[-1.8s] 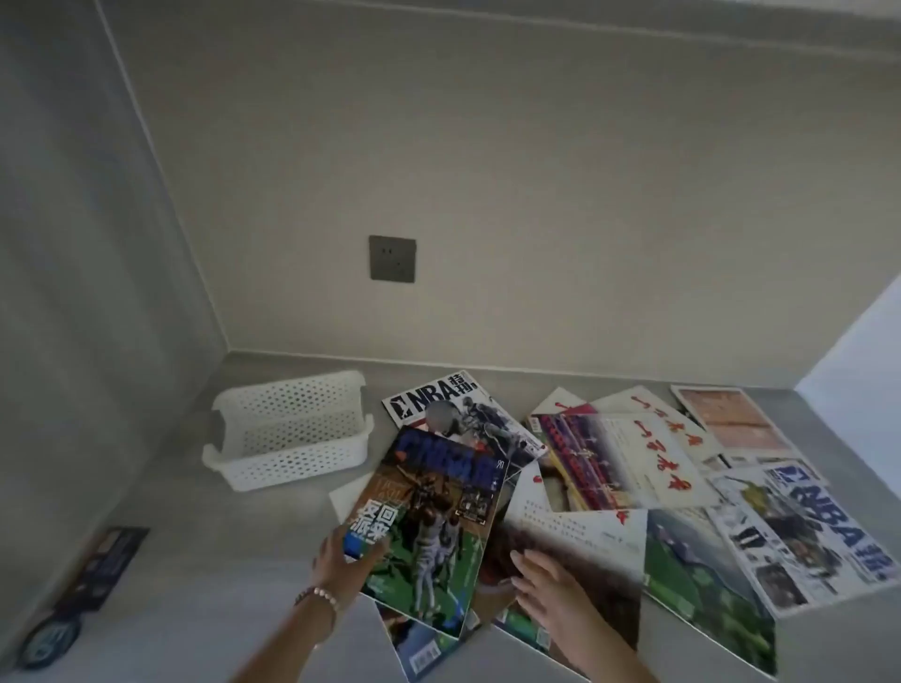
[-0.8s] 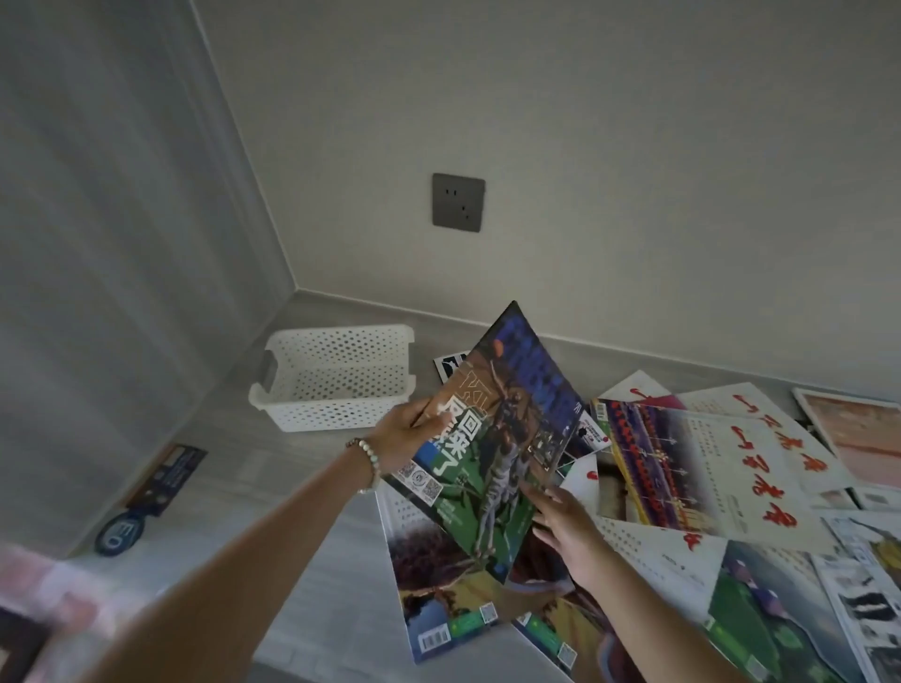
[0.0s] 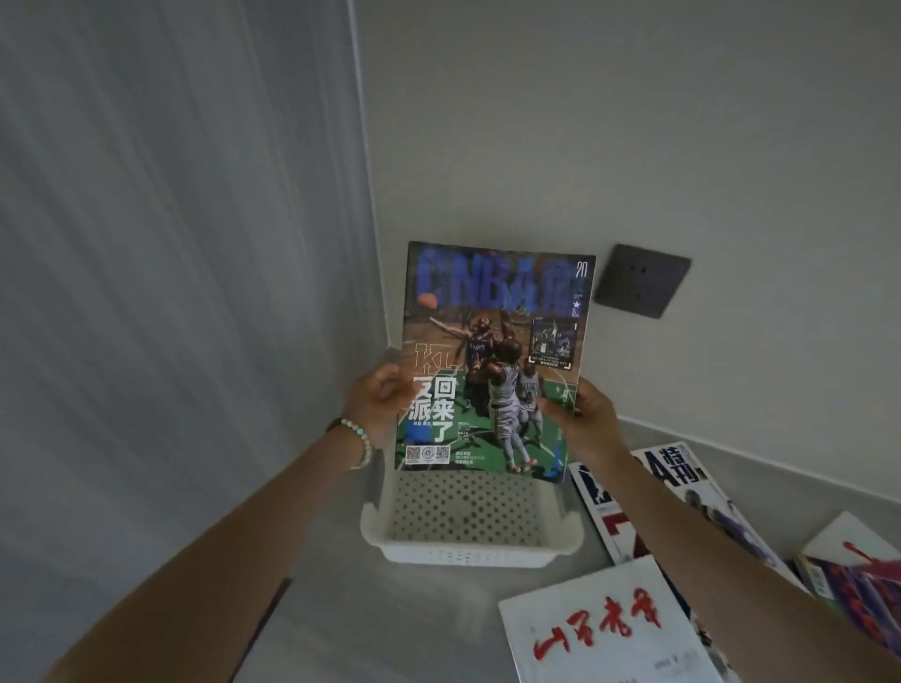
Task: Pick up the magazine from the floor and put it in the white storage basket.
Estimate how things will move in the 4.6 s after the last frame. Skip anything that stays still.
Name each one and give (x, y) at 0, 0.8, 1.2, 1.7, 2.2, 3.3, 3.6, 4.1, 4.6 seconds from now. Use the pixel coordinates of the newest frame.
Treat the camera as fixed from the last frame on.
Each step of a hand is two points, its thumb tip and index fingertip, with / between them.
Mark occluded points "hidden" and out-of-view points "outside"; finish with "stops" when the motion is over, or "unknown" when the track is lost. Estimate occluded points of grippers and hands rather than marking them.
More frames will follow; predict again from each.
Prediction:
NBA magazine with green court cover: (490, 360) (468, 439) (474, 440) (474, 440) (474, 440) (474, 440) (474, 440) hidden hidden
white magazine with autumn forest cover: (612, 651) (612, 651) (612, 651) outside outside (490, 386) (479, 392) (475, 444) (476, 441)
left hand: (424, 382)/(418, 376) (417, 437)/(412, 417) (420, 454)/(378, 411) outside/(522, 614) outside (415, 407)/(413, 381) (407, 402)/(400, 382) (404, 444)/(395, 425) (401, 453)/(393, 414)
right hand: (540, 407)/(541, 377) (521, 457)/(529, 430) (549, 461)/(567, 432) outside/(721, 647) outside (562, 411)/(567, 401) (532, 398)/(539, 386) (522, 445)/(535, 424) (527, 461)/(543, 421)

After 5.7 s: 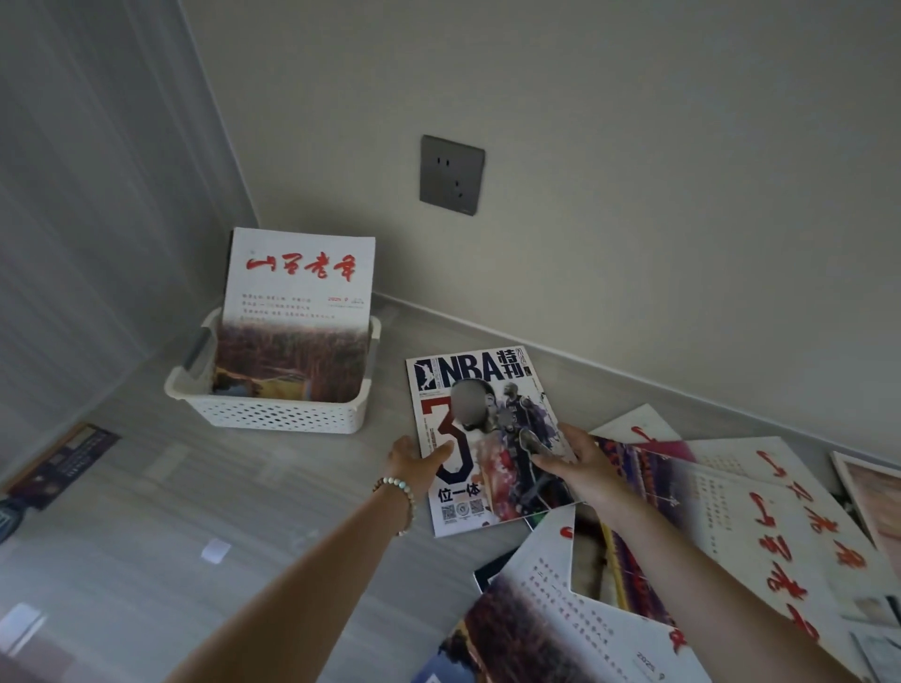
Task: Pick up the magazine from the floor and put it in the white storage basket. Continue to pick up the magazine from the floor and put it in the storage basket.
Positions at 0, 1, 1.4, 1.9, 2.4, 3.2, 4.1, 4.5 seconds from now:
white NBA magazine with large number 3: (489, 434) (401, 328) (316, 290) (337, 336) (343, 341) (302, 312) stops
white magazine with purple streetlamp cover: (725, 549) (725, 549) (725, 549) (725, 549) (725, 549) (705, 548) (650, 511) (659, 488)
left hand: (453, 444)/(428, 448) (308, 338)/(314, 309) (206, 295)/(203, 279) (236, 340)/(225, 327) (233, 336)/(231, 301) (470, 407)/(452, 355) (658, 567)/(636, 510) (637, 472)/(604, 425)
right hand: (528, 455)/(550, 424) (455, 344)/(458, 321) (336, 303)/(344, 279) (344, 343)/(355, 326) (347, 347)/(372, 311) (604, 484)/(650, 461) (777, 621)/(786, 608) (811, 570)/(809, 539)

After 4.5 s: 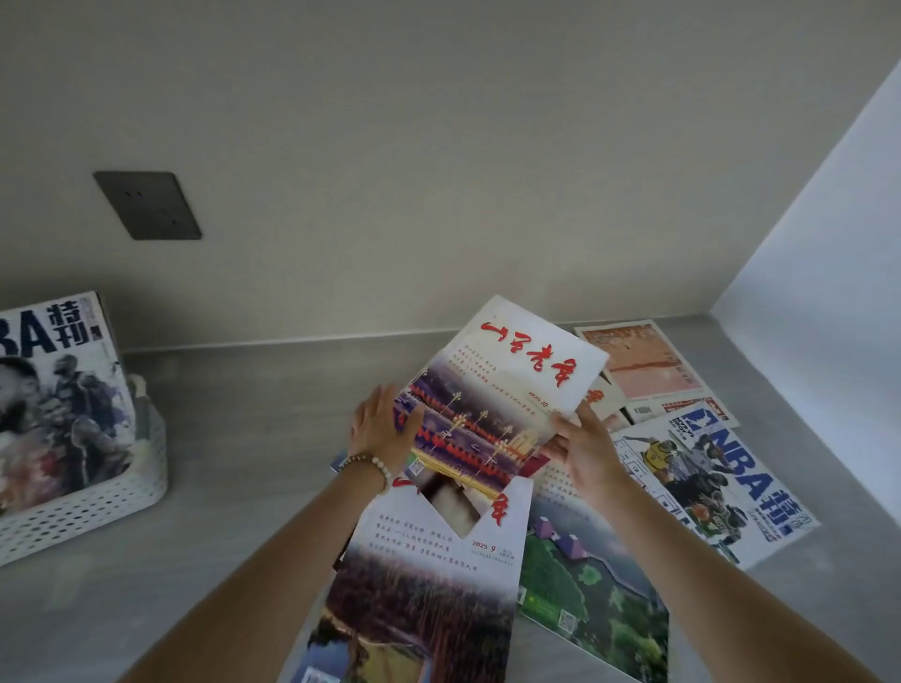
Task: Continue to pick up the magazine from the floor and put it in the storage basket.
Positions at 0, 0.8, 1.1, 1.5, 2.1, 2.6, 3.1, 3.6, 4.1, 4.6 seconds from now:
white magazine with purple streetlamp cover: (486, 411) (191, 363) (143, 362) (157, 413) (120, 406) (41, 395) stops
white magazine with autumn forest cover: (422, 584) (422, 584) (422, 584) (422, 584) (422, 584) (422, 584) (430, 579) (420, 569) (301, 463) (55, 379)
left hand: (421, 406)/(391, 381) outside outside outside outside (268, 506)/(270, 485) (375, 545)/(358, 518) (376, 525)/(378, 519) (192, 428)/(215, 440) outside
right hand: (549, 416)/(547, 396) (133, 362)/(145, 349) (74, 364)/(74, 349) (84, 406)/(95, 383) (116, 408)/(156, 376) (398, 471)/(425, 439) (505, 568)/(518, 532) (483, 556)/(492, 525) (346, 443)/(351, 424) (75, 341)/(92, 327)

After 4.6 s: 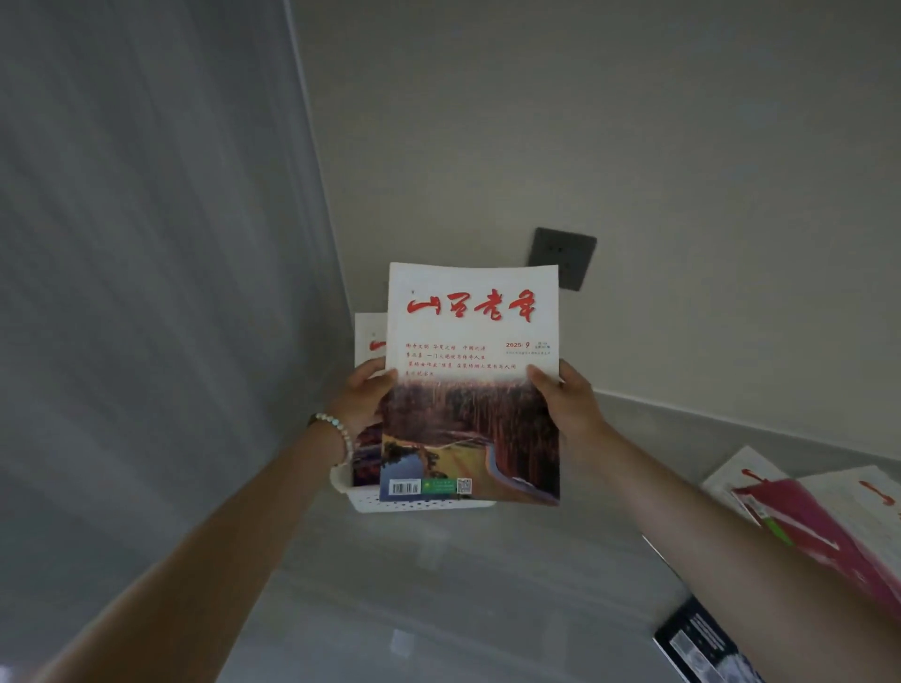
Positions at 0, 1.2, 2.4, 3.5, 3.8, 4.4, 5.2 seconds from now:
white magazine with autumn forest cover: (472, 383) (428, 402) hidden (428, 398) (428, 398) (428, 398) hidden
white magazine with pink cover: (838, 535) (838, 535) (789, 547) (661, 442) (561, 411) (440, 377) (432, 407)
left hand: (396, 372)/(402, 363) (393, 392)/(388, 382) (813, 529)/(741, 482) (670, 444)/(665, 443) (532, 412)/(533, 420) (367, 404)/(363, 391) (382, 396)/(360, 373)
right hand: (528, 367)/(527, 354) (510, 400)/(518, 387) outside (789, 484)/(782, 468) (647, 428)/(650, 408) (470, 389)/(477, 368) (494, 408)/(508, 386)

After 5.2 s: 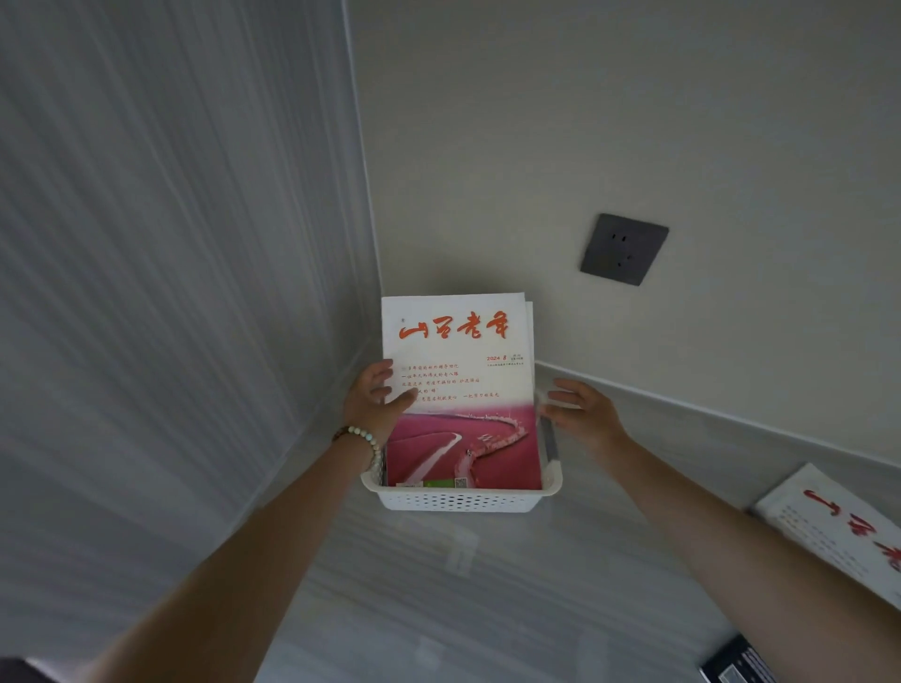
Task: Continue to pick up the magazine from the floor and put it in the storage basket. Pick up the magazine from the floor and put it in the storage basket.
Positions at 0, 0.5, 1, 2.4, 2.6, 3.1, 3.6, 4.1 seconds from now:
white magazine with pink cover: (460, 397) (410, 380) (410, 380) (410, 380) (410, 380) (410, 380) (410, 380) hidden
white NBA magazine with blue title and four players: outside outside outside outside outside (723, 473) (481, 355) (468, 398)
left hand: (418, 392)/(394, 365) (635, 466)/(603, 433) outside/(898, 573) outside outside (690, 481)/(676, 439) (422, 383)/(416, 361) (395, 416)/(391, 398)
right hand: (537, 410)/(551, 386) (789, 501)/(791, 478) outside outside outside (828, 522)/(830, 502) (551, 372)/(555, 354) (517, 412)/(525, 397)

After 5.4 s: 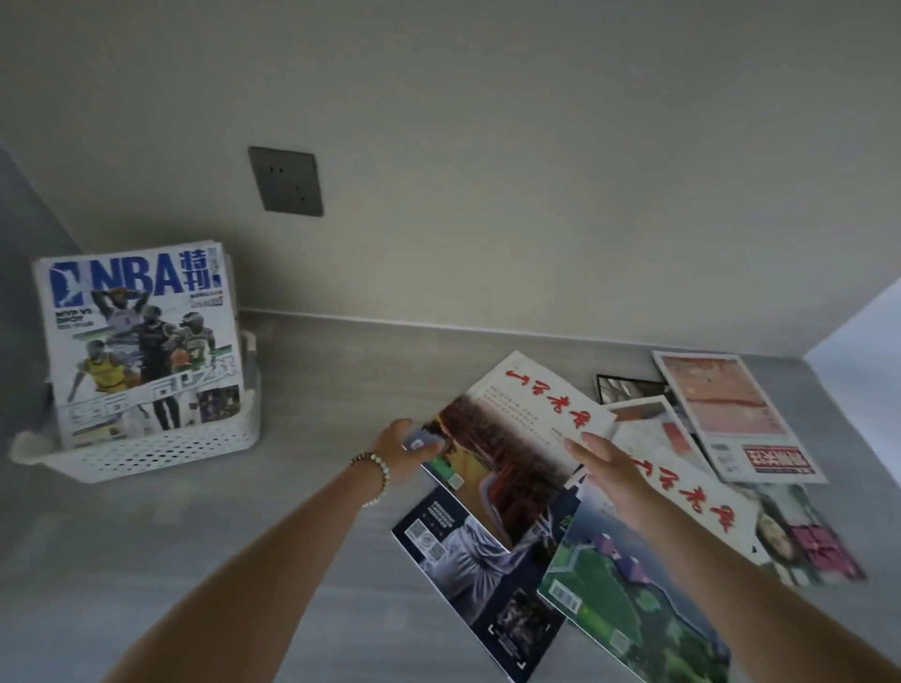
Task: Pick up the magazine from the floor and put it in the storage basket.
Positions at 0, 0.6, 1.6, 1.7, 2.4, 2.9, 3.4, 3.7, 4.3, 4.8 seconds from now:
white magazine with autumn forest cover: (510, 444) (497, 454) (241, 339) (207, 322) (208, 352) (189, 353) (170, 350) stops
white magazine with green landscape cover: (648, 563) (648, 563) (648, 563) (648, 563) (648, 563) (648, 563) (648, 563) (654, 569) (683, 604) (580, 488)
left hand: (442, 443)/(412, 422) (460, 443)/(424, 441) (119, 368)/(132, 357) (75, 358)/(85, 352) (73, 394)/(74, 380) (80, 397)/(56, 376) (348, 408)/(336, 387) (522, 467)/(504, 449) (614, 537)/(606, 521) (511, 441)/(510, 423)
right hand: (561, 440)/(572, 434) (556, 471)/(569, 454) (263, 348)/(269, 329) (225, 336)/(229, 316) (206, 367)/(238, 352) (233, 359)/(266, 341) (466, 410)/(495, 388) (641, 502)/(670, 480) (703, 586)/(710, 583) (620, 488)/(623, 477)

